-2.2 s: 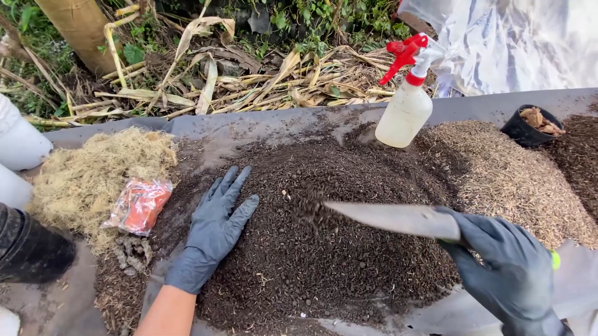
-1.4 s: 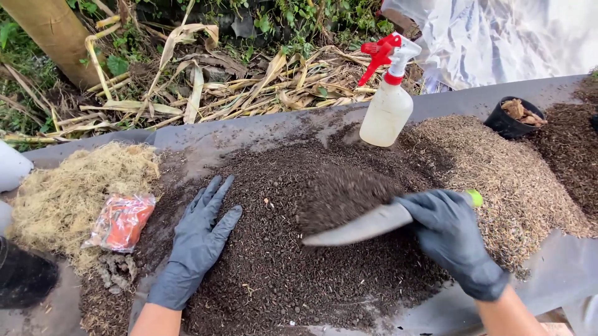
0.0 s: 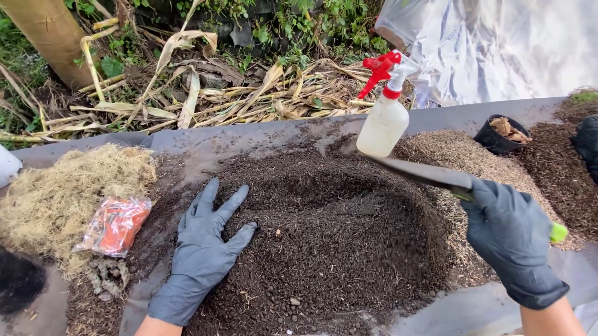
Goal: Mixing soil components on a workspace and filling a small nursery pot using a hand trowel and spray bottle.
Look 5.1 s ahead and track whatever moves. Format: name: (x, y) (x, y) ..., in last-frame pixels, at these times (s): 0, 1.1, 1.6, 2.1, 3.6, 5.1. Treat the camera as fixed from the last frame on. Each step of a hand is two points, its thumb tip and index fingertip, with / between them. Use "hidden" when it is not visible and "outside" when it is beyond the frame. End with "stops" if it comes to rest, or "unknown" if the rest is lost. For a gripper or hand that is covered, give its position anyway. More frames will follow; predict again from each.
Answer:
metal hand trowel with green handle: (448, 180) (362, 137) (325, 155) (280, 144) (381, 216) (399, 157)
left hand: (253, 228)/(245, 189) (226, 211)/(209, 175) (175, 204)/(191, 176) (199, 196)/(177, 177) (256, 231)/(263, 198) (260, 232)/(247, 238)
right hand: (466, 197)/(471, 183) (379, 147)/(383, 150) (345, 165)/(334, 158) (292, 150)/(299, 152) (428, 230)/(391, 201) (419, 179)/(423, 152)

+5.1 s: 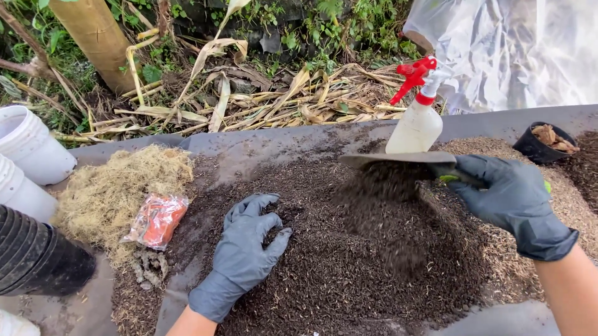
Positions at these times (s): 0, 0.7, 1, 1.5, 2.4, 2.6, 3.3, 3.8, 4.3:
metal hand trowel with green handle: (430, 163) (339, 159) (321, 159) (397, 194) (344, 239) (386, 231) (396, 267) (409, 306) (392, 262)
left hand: (289, 232)/(275, 237) (279, 222)/(279, 222) (257, 215)/(254, 180) (284, 229)/(293, 207) (293, 238)/(286, 195) (295, 247)/(288, 194) (260, 212)/(257, 182) (267, 219)/(254, 185) (237, 204)/(234, 174)
right hand: (451, 187)/(457, 160) (354, 172)/(355, 179) (341, 174)/(334, 169) (442, 189)/(406, 174) (380, 241)/(359, 221) (436, 231)/(399, 213) (434, 284)/(408, 255) (435, 312)/(418, 287) (409, 284)/(410, 257)

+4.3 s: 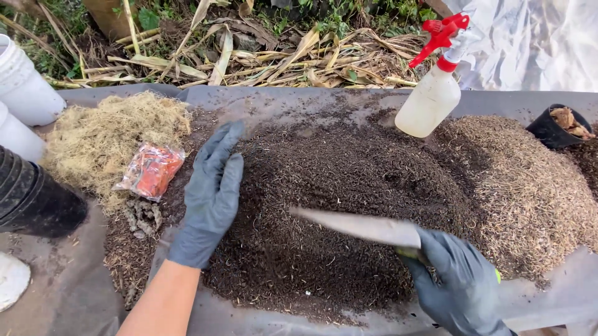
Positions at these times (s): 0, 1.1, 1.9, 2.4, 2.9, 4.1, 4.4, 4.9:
metal hand trowel with green handle: (392, 233) (324, 283) (502, 191) (452, 173) (393, 119) (368, 164) (415, 177) (484, 186)
left hand: (240, 160)/(238, 127) (223, 146)/(238, 130) (267, 173)/(263, 139) (260, 173)/(254, 146) (261, 171)/(254, 142) (292, 196)/(293, 153) (277, 216)/(287, 193) (268, 189)/(277, 162)
right hand: (407, 255)/(413, 229) (361, 306)/(362, 278) (508, 214)/(524, 218) (465, 204)/(455, 186) (410, 136)/(415, 127) (414, 168)/(377, 142) (455, 176)/(429, 158) (501, 207)/(501, 182)

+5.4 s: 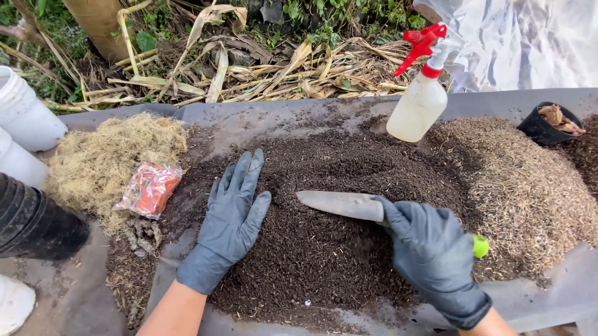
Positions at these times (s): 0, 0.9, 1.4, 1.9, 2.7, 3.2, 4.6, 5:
metal hand trowel with green handle: (369, 208) (407, 294) (394, 205) (452, 184) (457, 189) (449, 186) (367, 193) (356, 127)
left hand: (266, 196)/(257, 154) (249, 182)/(228, 146) (253, 185)/(248, 154) (251, 265)/(172, 222) (231, 145)/(241, 139) (274, 128)/(294, 144) (235, 196)/(235, 167) (226, 201)/(228, 168)
right hand: (409, 223)/(384, 190) (442, 317)/(431, 287) (400, 220)/(411, 215) (455, 203)/(468, 185) (457, 206)/(471, 187) (450, 206)/(465, 187) (378, 217)/(384, 198) (369, 131)/(372, 128)

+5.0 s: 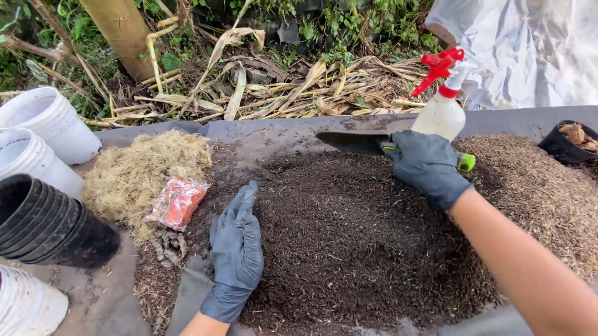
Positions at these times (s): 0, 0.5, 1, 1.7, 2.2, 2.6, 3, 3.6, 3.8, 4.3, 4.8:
metal hand trowel with green handle: (376, 144) (319, 153) (405, 152) (381, 131) (310, 159) (362, 174) (460, 188) (499, 198) (518, 208) (467, 192) (421, 214)
left hand: (252, 216)/(253, 184) (245, 218)/(238, 180) (254, 214)/(256, 182) (251, 213)/(253, 182) (247, 213)/(240, 179) (261, 216)/(256, 184) (286, 229)/(281, 196) (282, 229)/(280, 195) stops
right hand: (388, 149)/(392, 146) (340, 165)/(330, 155) (419, 160)/(426, 163) (393, 135)/(401, 153) (316, 167)/(316, 167) (390, 172)/(372, 155) (487, 199)/(469, 173) (508, 220)/(521, 210) (529, 229)/(542, 228) (472, 213)/(472, 205) (443, 232)/(440, 211)

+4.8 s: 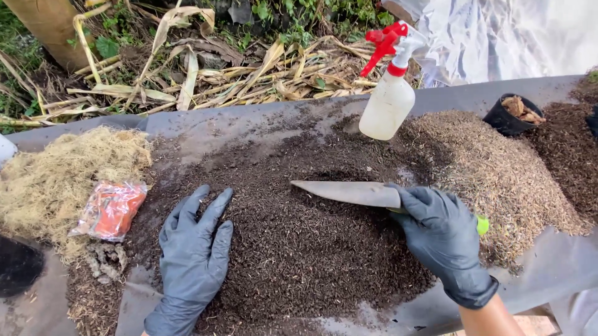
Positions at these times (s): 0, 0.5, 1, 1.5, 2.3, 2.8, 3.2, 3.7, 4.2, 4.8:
metal hand trowel with green handle: (376, 195) (448, 266) (389, 251) (352, 289) (370, 303) (390, 210) (455, 291) (392, 211) (367, 280) (408, 195)
left hand: (228, 225)/(226, 189) (206, 223)/(202, 192) (203, 224)/(202, 197) (198, 227)/(200, 191) (202, 229)/(200, 193) (201, 229)/(205, 193) (205, 225)/(207, 192) (203, 226)/(211, 191) (190, 226)/(212, 190) (235, 247)/(172, 199)
right hand: (397, 211)/(393, 191) (462, 276)/(463, 256) (428, 251)/(404, 229) (390, 292)/(376, 272) (399, 309)/(378, 283) (400, 215)/(398, 196) (485, 291)/(463, 265) (418, 213)/(408, 194) (397, 282)/(375, 259) (410, 211)/(432, 202)

